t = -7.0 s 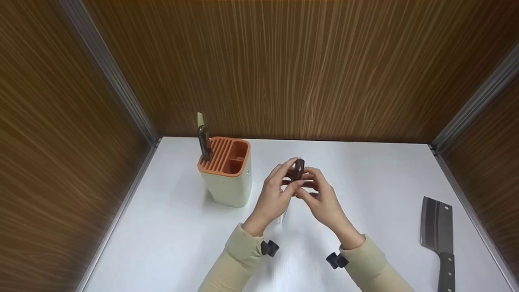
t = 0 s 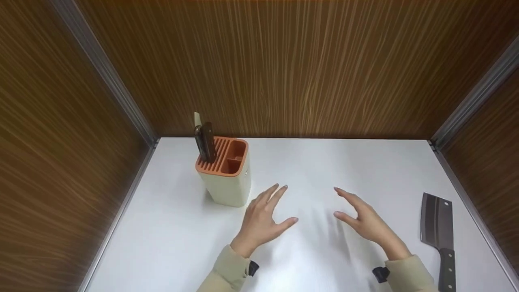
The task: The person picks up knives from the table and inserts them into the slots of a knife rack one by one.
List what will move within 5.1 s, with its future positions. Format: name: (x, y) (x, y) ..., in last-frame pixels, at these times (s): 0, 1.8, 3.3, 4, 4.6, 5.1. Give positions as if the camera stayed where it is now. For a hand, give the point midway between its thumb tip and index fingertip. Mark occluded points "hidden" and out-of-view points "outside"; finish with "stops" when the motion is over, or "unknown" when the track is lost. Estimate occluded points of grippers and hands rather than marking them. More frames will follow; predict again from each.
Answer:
steel cleaver with dark olive handle: (441, 238) hidden (400, 209) (357, 193) (335, 191) (324, 195)
left hand: (296, 199) (333, 225) (334, 221) (327, 205) (324, 193) (322, 183)

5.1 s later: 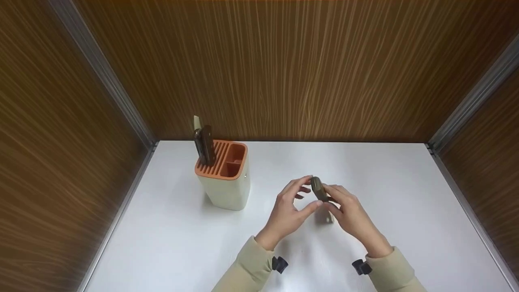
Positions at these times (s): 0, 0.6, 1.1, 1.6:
steel cleaver with dark olive handle: (324, 199) (313, 199) (304, 199) (296, 199)
left hand: (321, 186) (318, 180) (314, 178) (309, 175)
right hand: (325, 192) (314, 189) (306, 189) (301, 187)

